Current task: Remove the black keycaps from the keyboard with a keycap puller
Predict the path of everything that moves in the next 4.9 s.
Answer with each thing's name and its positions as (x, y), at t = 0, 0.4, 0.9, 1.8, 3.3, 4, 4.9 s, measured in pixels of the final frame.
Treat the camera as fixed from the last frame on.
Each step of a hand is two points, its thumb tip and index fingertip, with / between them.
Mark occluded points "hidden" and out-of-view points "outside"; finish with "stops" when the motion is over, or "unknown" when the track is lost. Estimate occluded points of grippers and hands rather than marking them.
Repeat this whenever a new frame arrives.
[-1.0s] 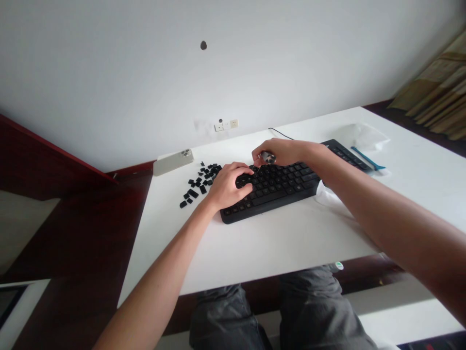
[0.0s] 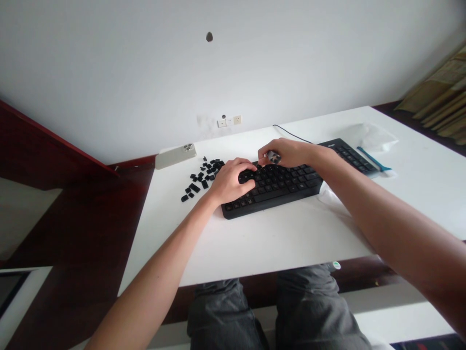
black keycap puller: (272, 157) (274, 159) (276, 173) (270, 199) (286, 187) (281, 187) (283, 161)
left hand: (251, 181)/(258, 172) (250, 180)/(256, 171) (249, 181)/(257, 172) (261, 182)/(260, 171) (258, 178)/(267, 168) (215, 159)/(221, 159) (250, 179)/(256, 179)
right hand: (276, 162)/(261, 168) (277, 163)/(262, 169) (276, 167)/(265, 173) (265, 180)/(264, 178) (274, 167)/(281, 176) (270, 170)/(269, 175) (272, 173)/(268, 171)

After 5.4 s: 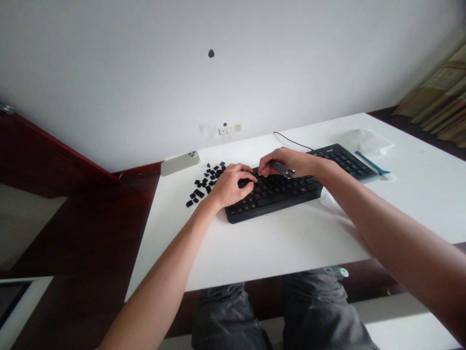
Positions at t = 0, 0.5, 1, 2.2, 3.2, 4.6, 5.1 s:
black keycap puller: (280, 168) (270, 165) (274, 166) (279, 177) (264, 170) (283, 163) (270, 176)
left hand: (250, 183)/(257, 184) (248, 183)/(252, 177) (250, 177)/(247, 182) (248, 179)/(252, 179) (245, 179)/(246, 172) (258, 183)/(258, 181) (256, 183)/(257, 182)
right hand: (275, 179)/(263, 177) (274, 173)/(263, 178) (271, 174)/(265, 178) (273, 176)/(264, 179) (265, 170)/(257, 180) (265, 169)/(267, 172) (273, 177)/(263, 178)

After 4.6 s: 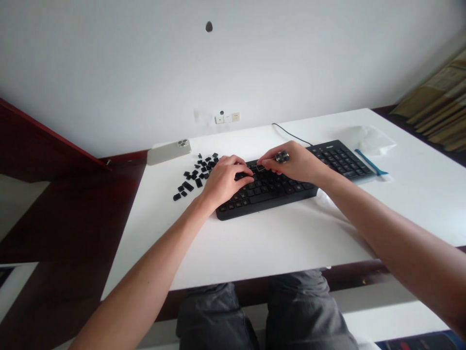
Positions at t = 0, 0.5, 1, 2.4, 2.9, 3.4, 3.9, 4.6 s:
black keycap puller: (280, 157) (266, 171) (269, 184) (264, 207) (263, 206) (266, 206) (280, 188) (287, 189)
left hand: (252, 178)/(252, 176) (250, 178)/(251, 177) (248, 177)/(252, 178) (243, 175)/(256, 179) (253, 179)/(260, 177) (256, 181)/(259, 179) (214, 158)/(222, 157) (242, 175)/(252, 172)
right hand: (261, 163)/(262, 166) (269, 172)/(258, 173) (267, 175)/(255, 178) (256, 185)/(256, 186) (257, 184)/(261, 190) (260, 181)/(264, 187) (268, 168)/(275, 176) (267, 169)/(271, 179)

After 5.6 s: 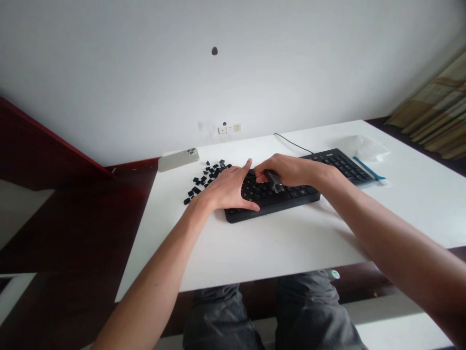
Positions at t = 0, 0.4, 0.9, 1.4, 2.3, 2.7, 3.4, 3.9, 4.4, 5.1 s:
black keycap puller: (274, 181) (275, 206) (276, 223) (274, 219) (279, 214) (280, 216) (288, 214) (282, 175) (297, 156) (288, 159)
black keycap: hidden hidden hidden hidden hidden hidden hidden (254, 172) (220, 169) hidden
left hand: (259, 210)/(256, 160) (258, 209)/(259, 162) (258, 209)/(263, 183) (258, 204)/(261, 195) (273, 207)/(270, 195) (272, 206)/(279, 181) (274, 195)/(279, 187) (258, 176)/(260, 174) (226, 167)/(229, 169) (179, 128)/(213, 120)
right hand: (273, 179)/(261, 186) (265, 188)/(264, 195) (263, 198)/(265, 202) (260, 200)/(265, 201) (269, 200)/(272, 201) (266, 198)/(270, 201) (271, 192)/(277, 196) (261, 160)/(270, 164) (269, 144)/(269, 157) (267, 148)/(271, 155)

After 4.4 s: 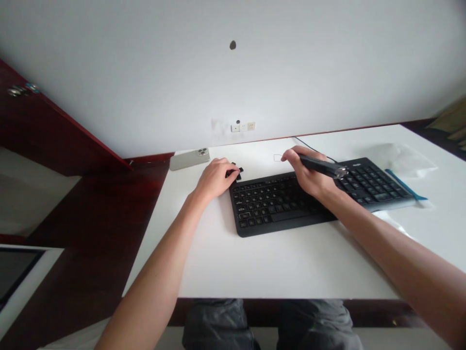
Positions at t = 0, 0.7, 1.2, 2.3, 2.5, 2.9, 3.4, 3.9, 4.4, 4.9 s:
black keycap puller: (318, 166) (306, 169) (305, 165) (303, 177) (291, 191) (289, 191) (283, 184) (282, 196) (284, 190) (280, 185)
left hand: (236, 171)/(240, 173) (190, 131)/(226, 123) (276, 204)/(269, 165) (263, 208)/(271, 162) (243, 171)/(253, 157) (249, 185)/(248, 184) (261, 216)/(256, 193) (264, 217)/(255, 197) (264, 217)/(256, 200) (263, 215)/(254, 207)
right hand: (286, 152)/(284, 164) (284, 156)/(287, 163) (287, 154)/(291, 161) (278, 174)/(288, 182) (268, 189)/(276, 193) (266, 191)/(280, 198) (265, 192)/(271, 195) (264, 197)/(276, 201) (266, 192)/(276, 196) (267, 192)/(270, 194)

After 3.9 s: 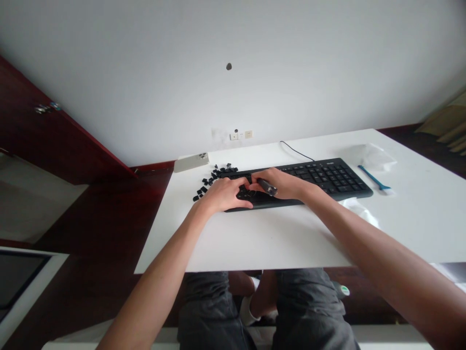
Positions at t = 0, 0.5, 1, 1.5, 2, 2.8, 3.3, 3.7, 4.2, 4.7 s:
black keycap puller: (267, 187) (268, 182) (266, 178) (264, 177) (266, 180) (263, 205) (261, 217) stops
left hand: (254, 207)/(247, 191) (254, 207)/(248, 194) (253, 205)/(246, 199) (252, 202)/(251, 192) (252, 201)/(251, 193) (253, 204)/(251, 193) (254, 202)/(254, 203) (255, 203)/(254, 206) (255, 195)/(260, 194) (256, 192)/(257, 197)
right hand: (252, 188)/(262, 191) (254, 184)/(262, 188) (255, 184)/(258, 186) (254, 182)/(261, 186) (256, 182)/(261, 187) (255, 193)/(252, 193) (252, 198)/(255, 200) (258, 200)/(260, 204) (259, 199)/(260, 201) (260, 198)/(261, 201)

